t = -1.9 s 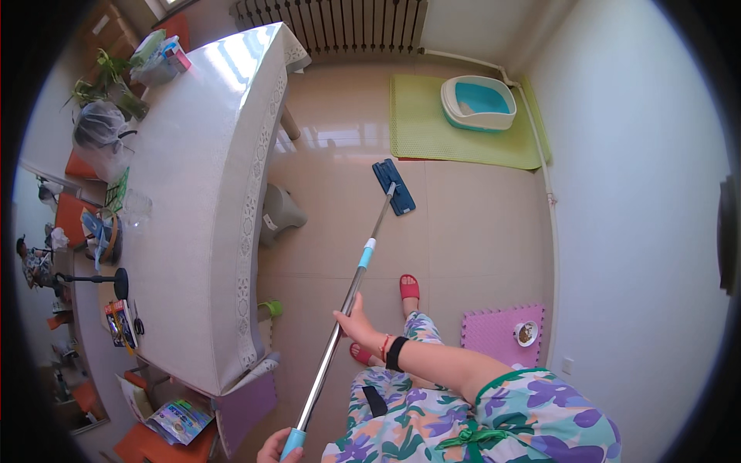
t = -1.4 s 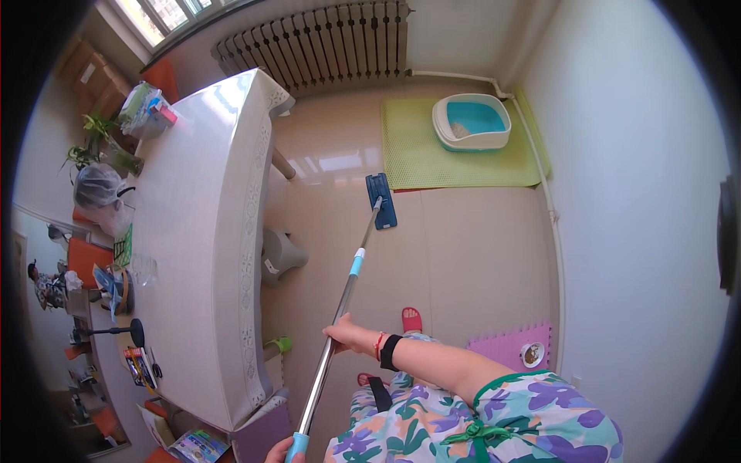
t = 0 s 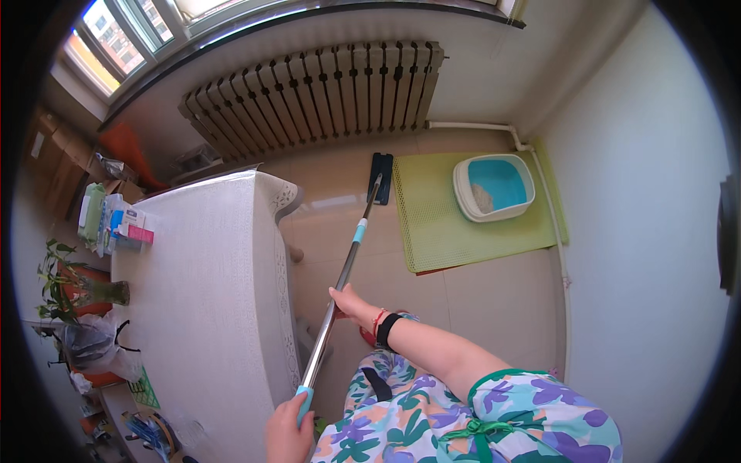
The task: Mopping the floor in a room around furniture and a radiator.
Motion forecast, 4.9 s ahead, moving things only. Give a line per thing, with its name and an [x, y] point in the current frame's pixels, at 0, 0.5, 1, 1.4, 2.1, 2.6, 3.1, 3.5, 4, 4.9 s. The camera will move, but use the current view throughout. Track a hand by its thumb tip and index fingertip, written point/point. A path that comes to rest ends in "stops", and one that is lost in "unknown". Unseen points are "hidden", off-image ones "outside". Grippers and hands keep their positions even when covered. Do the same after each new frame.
flat mop with metal pole and blue head: [358, 237] [360, 160] [453, 110] [456, 105] [343, 124] [421, 96] [415, 112] [354, 154] [329, 282] [294, 151]
left hand: [313, 415]/[306, 399] [246, 328]/[241, 307] [353, 147]/[359, 132] [391, 136]/[396, 123] [209, 185]/[203, 186] [333, 127]/[332, 113] [340, 166]/[336, 152] [289, 282]/[276, 274] outside [227, 282]/[224, 280]
right hand: [328, 285]/[335, 289] [322, 210]/[317, 216] [423, 147]/[418, 148] [441, 138]/[440, 143] [300, 162]/[302, 176] [397, 132]/[396, 141] [398, 153]/[404, 157] [332, 205]/[338, 208] [315, 340]/[326, 340] [294, 212]/[301, 205]

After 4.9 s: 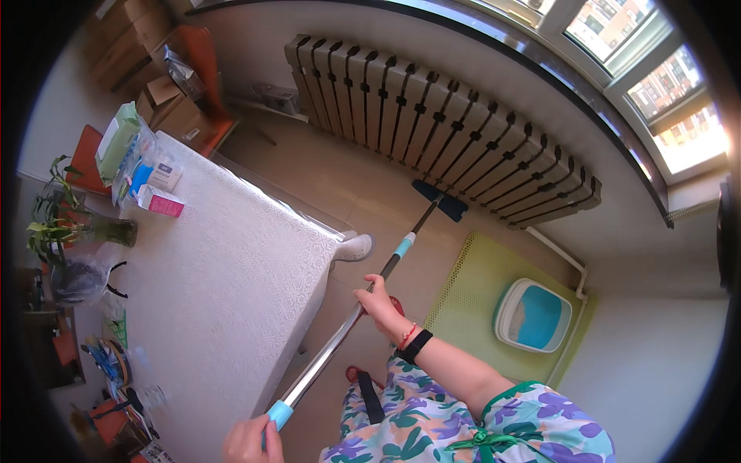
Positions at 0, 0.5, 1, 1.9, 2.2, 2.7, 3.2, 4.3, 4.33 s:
flat mop with metal pole and blue head: [402, 249] [364, 227] [365, 321] [376, 306] [381, 266] [364, 219] [345, 219] [339, 200] [335, 195]
left hand: [271, 429]/[265, 419] [305, 437]/[295, 421] outside outside [379, 438]/[376, 430] [383, 422]/[374, 414] [388, 391]/[379, 385] [407, 362]/[403, 355] [410, 347]/[406, 342]
right hand: [357, 289]/[368, 275] [339, 293]/[342, 277] [351, 369]/[357, 356] [362, 357]/[372, 339] [369, 343]/[386, 317] [365, 333]/[380, 305] [354, 294]/[367, 268] [358, 278]/[364, 263] [358, 270]/[364, 255]

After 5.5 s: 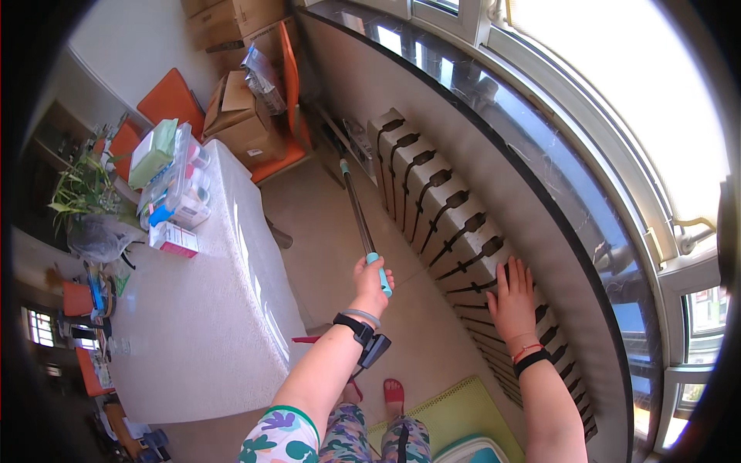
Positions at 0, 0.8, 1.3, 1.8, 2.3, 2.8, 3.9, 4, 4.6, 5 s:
flat mop with metal pole and blue head: [346, 172] [334, 146] [336, 141] [350, 171] [343, 161] [351, 165] [361, 180] [363, 183] [365, 242] [354, 268]
left hand: [385, 260]/[377, 259] [355, 205]/[349, 203] [364, 194]/[352, 195] [389, 276]/[373, 269] [378, 251]/[364, 243] [400, 257]/[384, 252] [402, 285]/[384, 276] [403, 290]/[384, 280] [393, 385]/[377, 370] [377, 416]/[368, 401]

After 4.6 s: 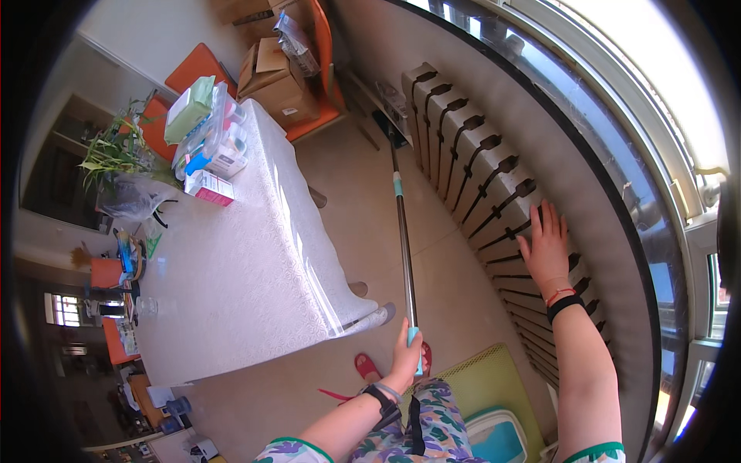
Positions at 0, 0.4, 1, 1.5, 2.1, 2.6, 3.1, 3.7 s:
flat mop with metal pole and blue head: [398, 188] [388, 212] [381, 268] [343, 358] [350, 268] [346, 222] [345, 214] [339, 205]
left hand: [422, 335]/[407, 321] [405, 368]/[396, 353] [349, 428]/[354, 414] outside [346, 438]/[347, 433] [344, 387]/[339, 381] [346, 362]/[346, 355] [345, 345]/[352, 344]
right hand: [525, 237]/[537, 207] [492, 251]/[506, 227] [369, 331]/[377, 308] [319, 426]/[330, 404] [342, 340]/[346, 342] [343, 320]/[342, 322] [329, 305]/[330, 304] [339, 300]/[338, 294]

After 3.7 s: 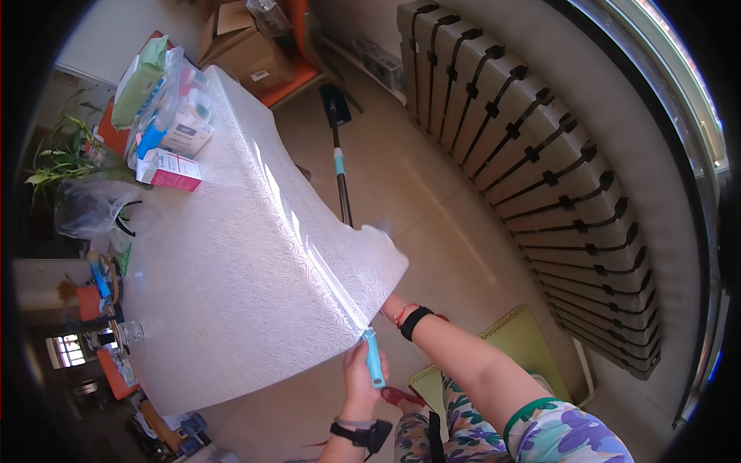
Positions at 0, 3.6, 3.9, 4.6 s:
flat mop with metal pole and blue head: [339, 166] [344, 145] [341, 152] [341, 154]
left hand: [373, 341]/[380, 336] [392, 234]/[401, 243] [390, 244]/[400, 250] [403, 244]/[402, 244]

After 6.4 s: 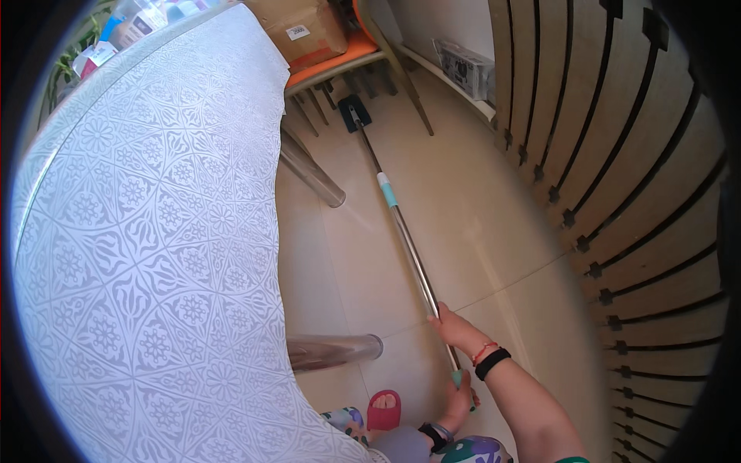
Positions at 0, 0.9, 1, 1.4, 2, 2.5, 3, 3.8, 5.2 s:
flat mop with metal pole and blue head: [389, 196] [388, 191] [384, 192] [361, 128] [316, 183] [302, 109] [282, 252] [348, 310] [236, 190]
left hand: [465, 371]/[469, 379] [466, 427]/[474, 416] [460, 450]/[467, 440] [445, 451]/outside unknown
right hand: [430, 318]/[440, 302] [451, 401]/[465, 381] [444, 423]/[459, 403] [422, 405]/[451, 367] outside [330, 355]/[380, 323] [289, 419]/[311, 375] outside [247, 331]/[275, 333]

